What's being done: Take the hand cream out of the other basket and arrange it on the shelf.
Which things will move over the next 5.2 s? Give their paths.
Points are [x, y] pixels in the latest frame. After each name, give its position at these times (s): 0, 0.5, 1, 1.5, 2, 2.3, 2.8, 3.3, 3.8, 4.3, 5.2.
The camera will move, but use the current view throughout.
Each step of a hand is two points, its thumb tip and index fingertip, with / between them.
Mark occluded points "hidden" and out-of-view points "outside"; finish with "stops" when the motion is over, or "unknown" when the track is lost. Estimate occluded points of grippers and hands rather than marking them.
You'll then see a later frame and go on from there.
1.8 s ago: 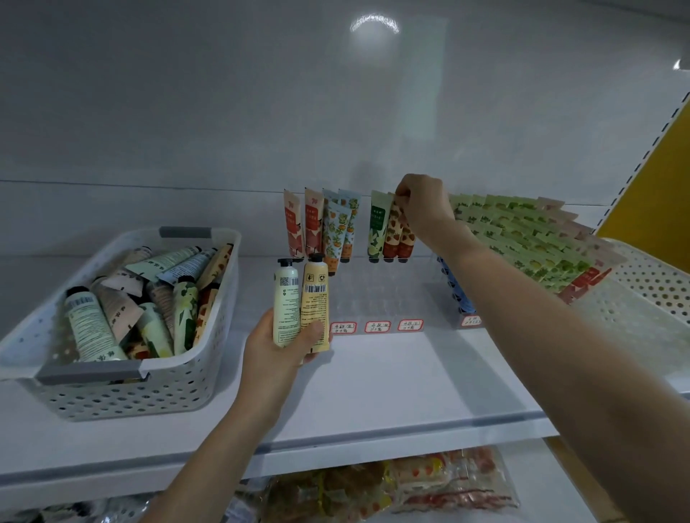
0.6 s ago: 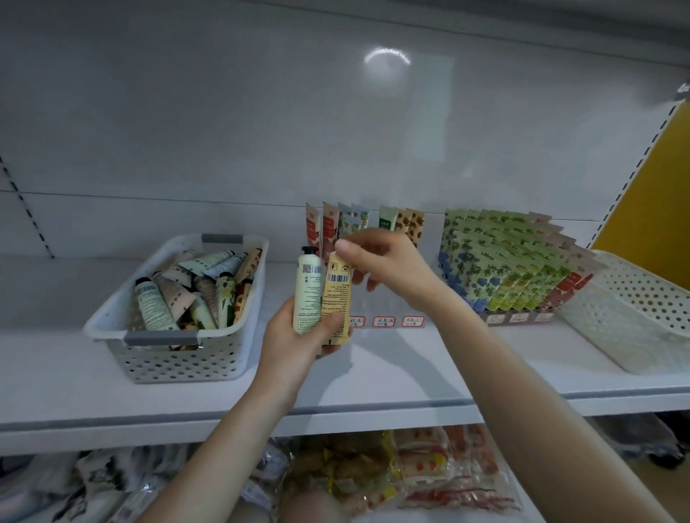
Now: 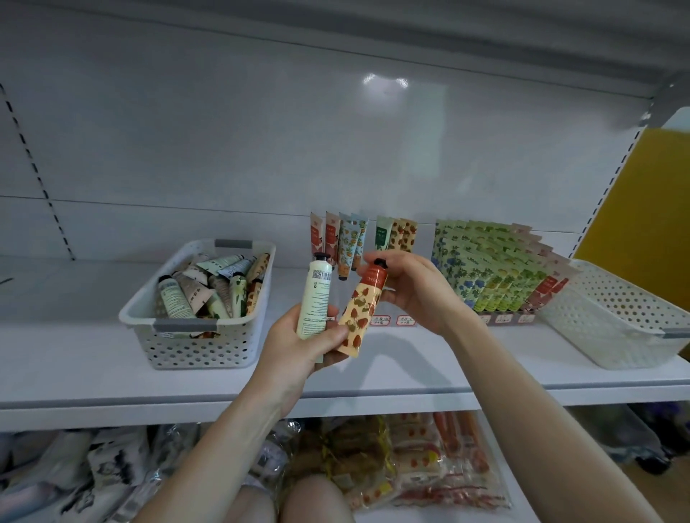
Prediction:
yellow nut-patterned hand cream tube: [362, 308] [368, 344] [419, 236] [399, 245] [395, 246] [394, 245] [395, 245] [374, 221] stops
green floral hand cream tube: [315, 299] [312, 298] [322, 301] [325, 299] [328, 301] [328, 301] [327, 300] [339, 299] [343, 301] [351, 316] [377, 239]
left hand: [347, 325]/[338, 310] [334, 315]/[329, 309] [310, 296]/[332, 302] [325, 298]/[330, 305] [328, 302]/[332, 305] [329, 301]/[331, 305] [328, 299]/[331, 303] [346, 309]/[339, 289] [316, 302]/[317, 294] [333, 298]/[339, 288] [331, 340]/[329, 335]
right hand: [382, 262]/[362, 260] [381, 348]/[368, 336] [415, 253]/[422, 260] [403, 261]/[403, 265] [399, 262]/[401, 268] [399, 263]/[403, 269] [398, 263]/[402, 264] [375, 254]/[371, 264] [374, 293]/[374, 291] [346, 322]/[342, 312] [387, 242]/[387, 250]

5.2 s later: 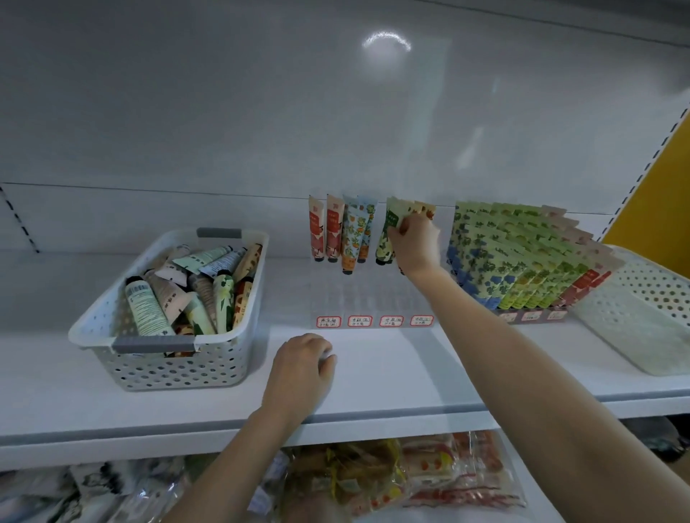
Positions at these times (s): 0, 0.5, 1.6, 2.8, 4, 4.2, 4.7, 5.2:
green floral hand cream tube: [223, 300] [223, 300] [223, 300] hidden [226, 269] [267, 251] [321, 257] [328, 300]
green floral hand cream tube: [201, 258] [201, 258] [201, 258] hidden [179, 225] [208, 241] [268, 284] [274, 279]
pink and red hand cream tube: [171, 274] [171, 274] [171, 274] hidden [145, 252] [169, 269] [224, 321] [229, 313]
left hand: [335, 348]/[333, 341] [334, 345]/[333, 340] [336, 344]/[336, 339] [204, 248]/[188, 257] [184, 229]/[179, 241] [210, 243]/[212, 241] [278, 283]/[266, 278] [290, 272]/[267, 267]
right hand: [400, 230]/[401, 241] [387, 224]/[392, 236] [384, 230]/[392, 242] [211, 280]/[227, 282] [221, 250]/[232, 254] [270, 230]/[270, 227] [318, 275]/[333, 249] [303, 313]/[317, 276]

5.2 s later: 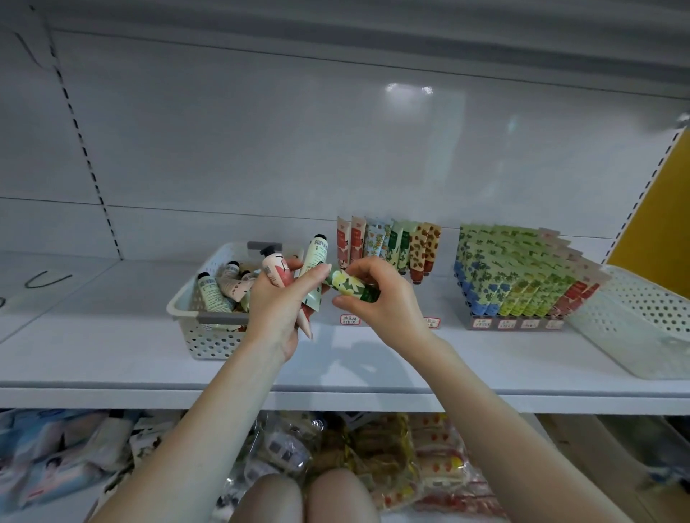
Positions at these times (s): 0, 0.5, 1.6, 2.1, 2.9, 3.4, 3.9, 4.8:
green floral hand cream tube: [351, 285] [345, 306] [397, 247] [395, 249] [396, 248] [394, 242] stops
green floral hand cream tube: [314, 270] [301, 281] [340, 289] [340, 291] [338, 293] [355, 295] [375, 303] [422, 273]
pink and red hand cream tube: [286, 287] [279, 302] [323, 310] [322, 314] [320, 316] [330, 322] [326, 340] [330, 312]
left hand: [326, 263]/[309, 262] [313, 278]/[296, 275] [347, 299]/[334, 276] [348, 304]/[333, 281] [346, 306]/[332, 283] [360, 314]/[354, 288] [357, 320]/[354, 309] [354, 303]/[349, 304]
right hand: [333, 295]/[344, 270] [348, 317]/[352, 305] [409, 234]/[418, 244] [404, 239]/[413, 247] [404, 238]/[414, 244] [363, 251]/[362, 260] [401, 277]/[385, 270] [419, 281]/[425, 277]

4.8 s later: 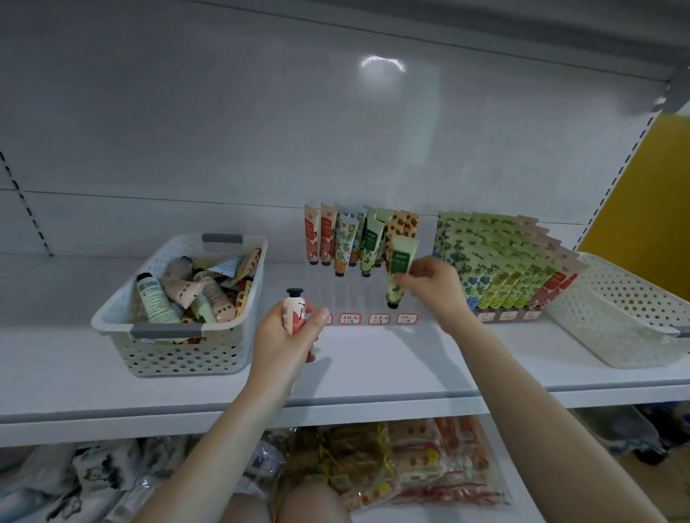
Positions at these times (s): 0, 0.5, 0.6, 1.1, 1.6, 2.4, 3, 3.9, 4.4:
green floral hand cream tube: [400, 271] [397, 239] [396, 240] [386, 242] stops
pink and red hand cream tube: [294, 320] [289, 327] [290, 329] [295, 335] [295, 335] [303, 330] [333, 307] [344, 280] [329, 235]
left hand: [323, 306]/[317, 307] [312, 310]/[309, 311] [314, 313]/[310, 311] [315, 317]/[313, 313] [315, 318]/[313, 315] [310, 296]/[314, 302] [318, 304]/[311, 293] [323, 326]/[315, 307] [316, 347]/[315, 347]
right hand: [395, 277]/[402, 272] [395, 243]/[399, 253] [395, 244]/[401, 253] [386, 246]/[394, 256] [384, 251]/[388, 258] [392, 266]/[389, 271] [373, 300]/[362, 311] [355, 271]/[358, 280] [345, 228]/[348, 242]

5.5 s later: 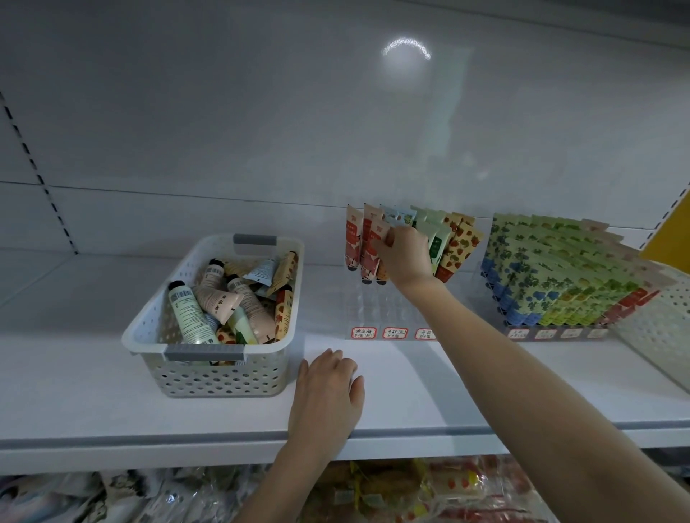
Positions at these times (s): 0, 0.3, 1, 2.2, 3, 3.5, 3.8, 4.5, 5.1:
yellow nut-patterned hand cream tube: [285, 272] [285, 272] [285, 272] [285, 272] [287, 255] [289, 240] [299, 246] [468, 351] [528, 282]
green floral hand cream tube: [191, 314] [191, 314] [191, 314] hidden hidden [185, 291] [219, 323] [375, 430] [385, 394]
pink and red hand cream tube: [219, 303] [219, 303] [219, 303] hidden [223, 282] [177, 233] [175, 237] [360, 324] [370, 312]
left hand: [363, 368]/[359, 356] [362, 368]/[359, 358] [362, 368]/[359, 356] [235, 264]/[214, 272] [245, 299]/[222, 279] [213, 256]/[191, 250] [235, 234]/[237, 245] [404, 352]/[373, 320] [401, 339]/[377, 316]
right hand: [382, 240]/[392, 256] [382, 241]/[390, 257] [386, 242]/[386, 256] [312, 242]/[313, 253] [279, 265]/[277, 259] [317, 226]/[309, 226] [364, 238]/[354, 227] [432, 313]/[417, 323] [496, 273]/[491, 282]

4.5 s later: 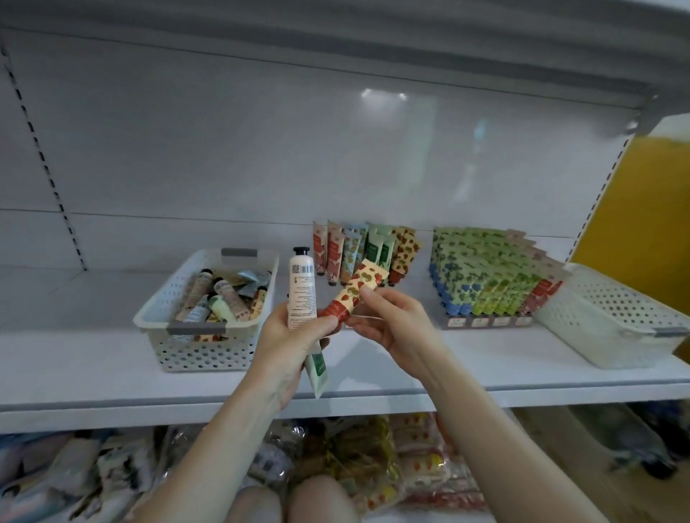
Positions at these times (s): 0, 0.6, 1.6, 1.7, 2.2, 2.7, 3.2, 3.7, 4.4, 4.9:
yellow nut-patterned hand cream tube: [355, 292] [423, 265] [404, 253] [403, 252] [403, 250] [399, 255] stops
green floral hand cream tube: [315, 364] [334, 359] [330, 363] [329, 362] [330, 363] [331, 325] [313, 303] [340, 304] [397, 264] [378, 259]
pink and red hand cream tube: [302, 290] [320, 297] [317, 305] [316, 306] [317, 307] [305, 295] [266, 273] [277, 294] [302, 310] [304, 308]
left hand: [338, 315]/[319, 296] [349, 318]/[333, 303] [343, 324]/[332, 309] [340, 324]/[332, 309] [343, 325]/[331, 310] [337, 303]/[334, 297] [300, 276]/[296, 261] [312, 302]/[306, 298] [315, 308]/[315, 318] [317, 308]/[315, 320]
right hand: [359, 289]/[351, 298] [426, 269]/[423, 276] [413, 258]/[413, 267] [415, 259]/[414, 267] [414, 259]/[415, 259] [421, 253]/[421, 252] [330, 312]/[326, 318] [368, 299]/[360, 304] [411, 246]/[413, 262] [389, 247]/[394, 262]

